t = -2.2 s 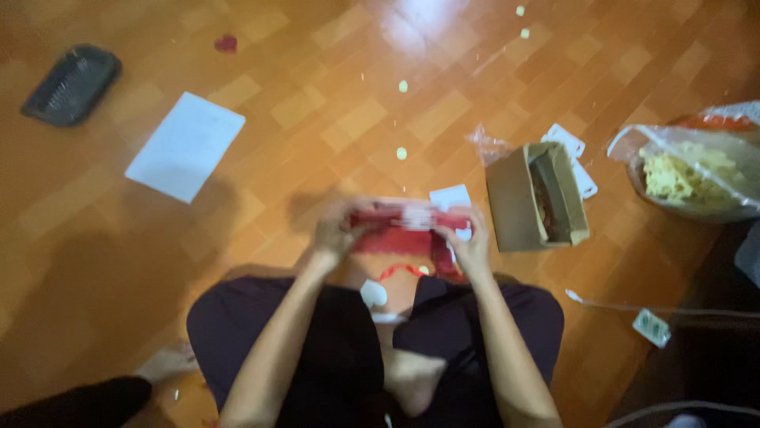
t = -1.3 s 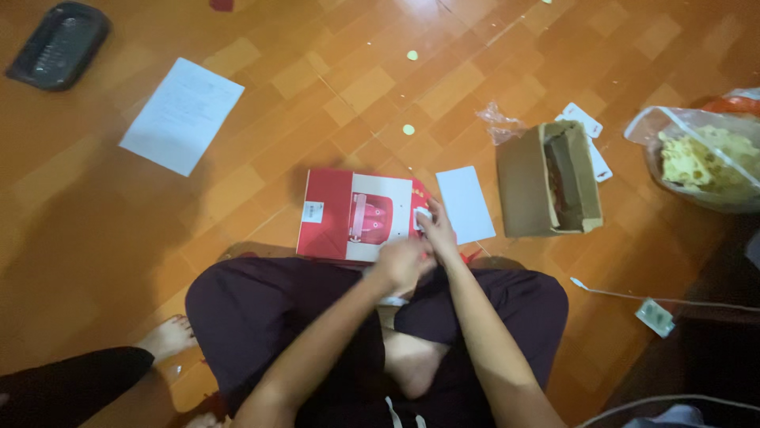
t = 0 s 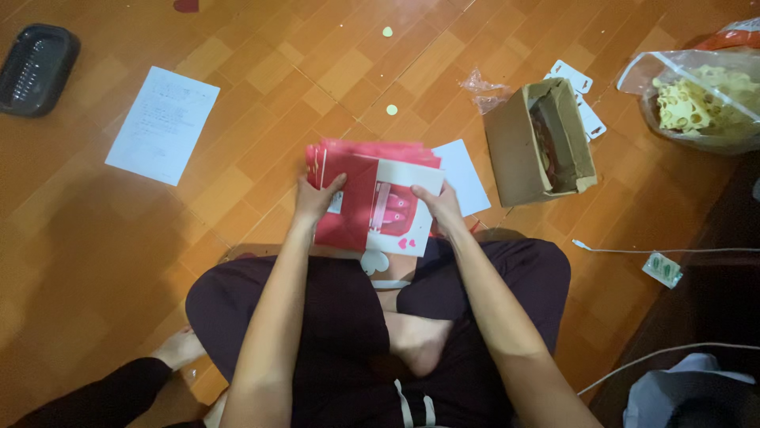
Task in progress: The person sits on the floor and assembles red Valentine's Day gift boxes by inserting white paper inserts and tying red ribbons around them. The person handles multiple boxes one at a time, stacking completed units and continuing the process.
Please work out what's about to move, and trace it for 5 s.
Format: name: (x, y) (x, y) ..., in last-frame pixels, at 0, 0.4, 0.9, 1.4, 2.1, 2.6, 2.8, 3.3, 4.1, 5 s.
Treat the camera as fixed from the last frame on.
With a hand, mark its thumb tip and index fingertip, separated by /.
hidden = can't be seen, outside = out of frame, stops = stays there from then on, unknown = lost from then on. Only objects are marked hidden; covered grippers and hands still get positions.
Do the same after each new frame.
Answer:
stack of flat red gift bags: (373, 193) (374, 172) (334, 185) (334, 192) stops
red and white gift bag with truck print: (375, 203) (374, 194) (337, 188) (338, 192) (338, 192) (338, 192) (338, 192) (338, 192) (338, 192) (318, 190)
white ribbon: (389, 284) (389, 284) (389, 284) (389, 284) (389, 284) (364, 292) (375, 276) (413, 220) (408, 230) (386, 260)
left hand: (344, 179)/(334, 171) (348, 192)/(329, 159) (306, 166)/(270, 157) (388, 197)/(388, 182) (374, 218)/(361, 192) (359, 279)/(357, 274) (382, 272)/(382, 254) (380, 218)/(382, 228) (402, 243)/(397, 244) (358, 184)/(329, 160)
right hand: (413, 188)/(419, 176) (408, 192)/(420, 169) (378, 170)/(382, 150) (375, 250)/(378, 244) (385, 256)/(382, 251) (381, 283)/(383, 278) (387, 266)/(388, 261) (458, 210)/(452, 205) (432, 189)/(419, 187) (408, 197)/(399, 200)

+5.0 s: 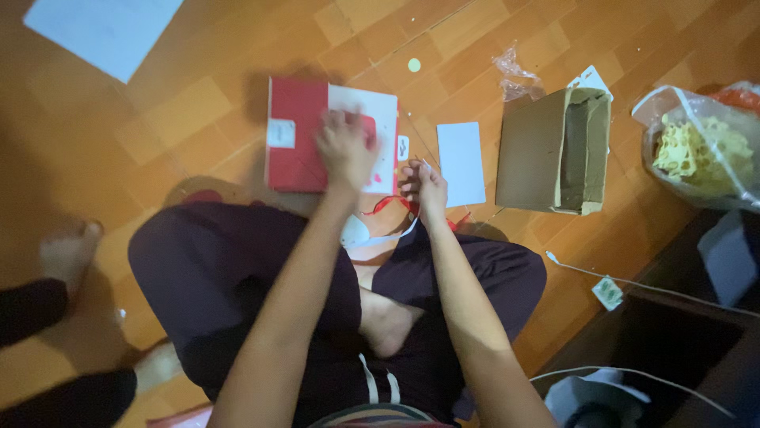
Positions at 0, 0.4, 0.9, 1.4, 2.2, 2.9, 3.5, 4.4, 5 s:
stack of flat red gift bags: (329, 138) (341, 141) stops
red and white gift bag with truck print: (332, 137) (344, 140) (354, 136) (350, 137) (351, 141) (355, 142) (356, 145) (356, 153) (354, 152)
white ribbon: (394, 235) (388, 241) (398, 234) (407, 224) (384, 234) (386, 235) (386, 239) (386, 182) (376, 184)
left hand: (379, 140)/(353, 103) (333, 130)/(276, 103) (414, 186)/(403, 143) (397, 185)/(387, 161) (377, 177)/(384, 172) (390, 183)/(394, 168) (391, 185)/(395, 174) (372, 164)/(373, 164) (378, 142)/(377, 128)
right hand: (424, 167)/(412, 166) (413, 173)/(400, 180) (440, 173)/(429, 180) (420, 171)/(413, 173) (396, 181)/(394, 179) (399, 179)/(400, 178) (397, 178)/(399, 179) (395, 194)/(396, 183) (406, 181)/(417, 165)

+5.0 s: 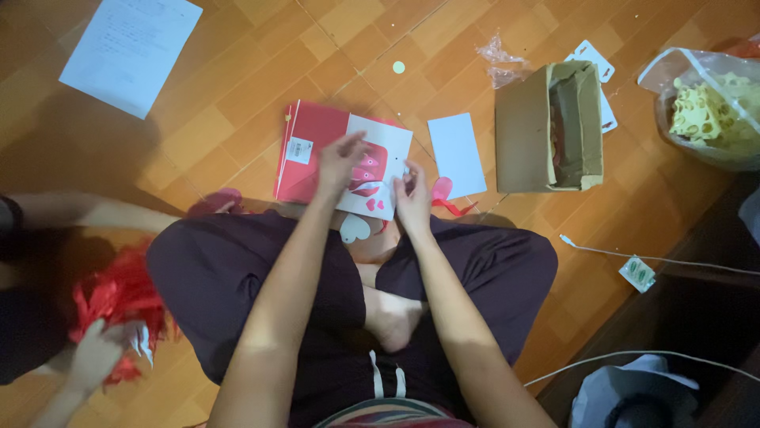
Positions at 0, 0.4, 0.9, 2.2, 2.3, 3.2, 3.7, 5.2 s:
red and white gift bag with truck print: (344, 159) (348, 158) (341, 158) (327, 157) (329, 155) (331, 152) (318, 160) (424, 92)
white ribbon: (367, 187) (373, 189) (374, 163) (409, 164) (405, 169) hidden hidden hidden
left hand: (365, 147)/(363, 135) (382, 159)/(379, 154) (383, 159)/(381, 155) (370, 154)/(367, 159) (371, 154)/(368, 159) (389, 178)/(391, 143) (372, 155)/(369, 123) (371, 171)/(376, 170)
right hand: (397, 182)/(407, 165) (404, 175)/(411, 162) (392, 174)/(397, 157) (457, 170)/(455, 169) (443, 166)/(441, 164) (369, 174)/(363, 172) (373, 200)/(397, 171) (402, 170)/(384, 172)

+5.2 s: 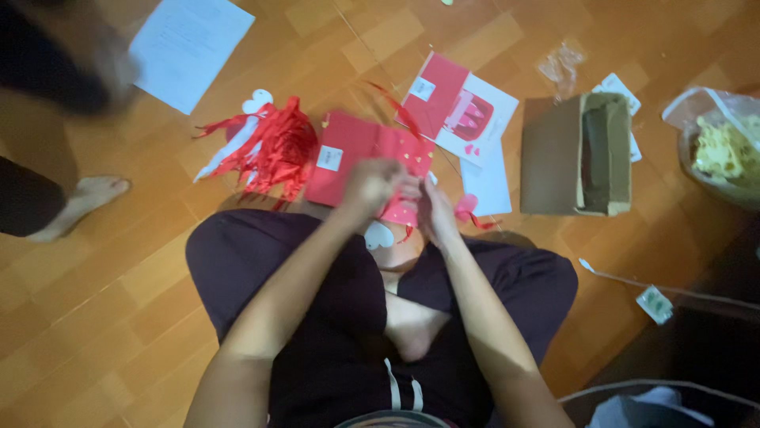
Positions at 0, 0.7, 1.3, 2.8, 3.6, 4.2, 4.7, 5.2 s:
red ribbon: (398, 109) (431, 233) (419, 244) (412, 244) (400, 238) (377, 167) (373, 172) (374, 165)
left hand: (404, 178)/(409, 177) (404, 238)/(400, 234) (416, 208)/(397, 171) (409, 204)/(410, 194) (398, 182)/(397, 180) (327, 128)/(327, 125) (348, 133)/(346, 122) (337, 131)/(336, 128)
right hand: (431, 179)/(412, 180) (495, 181)/(480, 179) (432, 191)/(429, 186) (416, 197)/(413, 198) (413, 197)/(414, 185) (412, 200)/(413, 192) (412, 198)/(416, 190) (411, 194)/(413, 190)

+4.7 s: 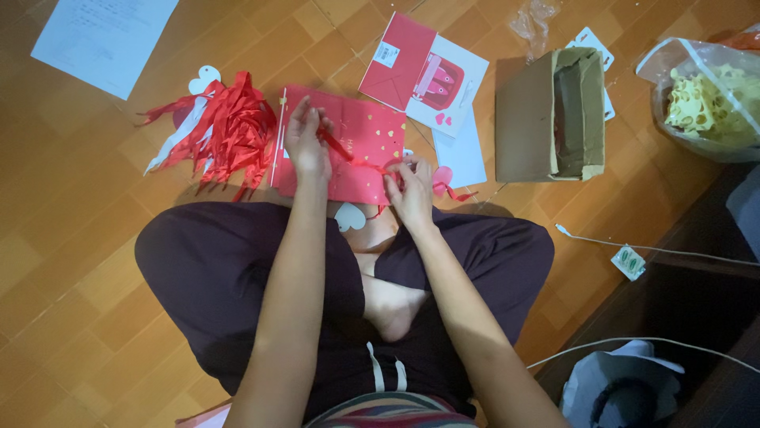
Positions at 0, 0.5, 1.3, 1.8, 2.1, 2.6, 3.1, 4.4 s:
red ribbon: (343, 152) (344, 145) (335, 148) (367, 185) (374, 183) (381, 183) (381, 199) hidden
left hand: (312, 112)/(308, 100) (300, 111)/(298, 108) (306, 100)/(301, 107) (371, 150)/(371, 144) (373, 154)/(372, 150) (378, 156)/(376, 154) (387, 160)/(374, 155) (383, 158)/(381, 134)
right hand: (386, 178)/(389, 169) (385, 173)/(387, 169) (374, 189)/(365, 179) (394, 168)/(393, 152) (394, 165)/(390, 153) (391, 160)/(390, 147) (394, 166)/(393, 161) (363, 188)/(366, 169)

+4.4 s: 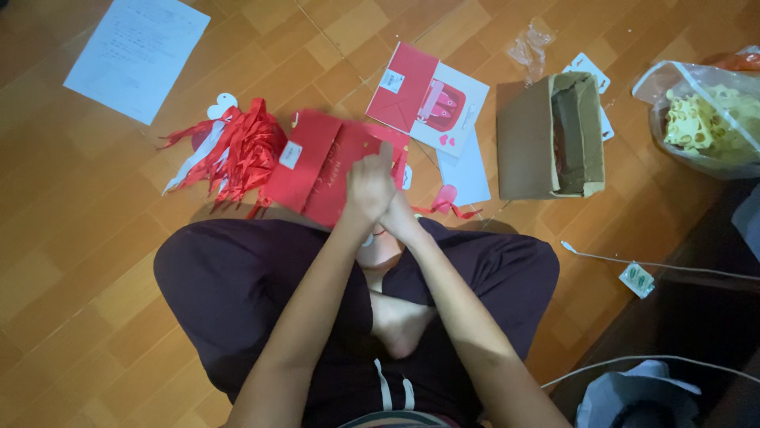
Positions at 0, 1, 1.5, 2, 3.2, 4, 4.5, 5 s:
red gift bag with gold hearts: (334, 168) (372, 142) (452, 114) (447, 113) (440, 107) stops
red gift bag with gold hearts: hidden (358, 144) (358, 144) (358, 144) (335, 158) (326, 152) (335, 164) (350, 161)
red ribbon: hidden (422, 140) (493, 129) (488, 130) (479, 129) stops
red ribbon: hidden hidden hidden hidden hidden (247, 159) (408, 169) (468, 196)
left hand: (385, 175)/(384, 153) (429, 135)/(421, 113) (365, 269)/(347, 248) (359, 298)/(337, 264) (391, 188)/(380, 166) (395, 172)/(388, 170) (385, 177)/(383, 175) (379, 184)/(379, 177)
right hand: (368, 204)/(370, 186) (427, 172)/(456, 137) (486, 143)/(506, 130) (483, 148)/(502, 136) (401, 178)/(406, 159) (252, 177)/(241, 172) (455, 127)/(456, 124) (394, 187)/(394, 183)

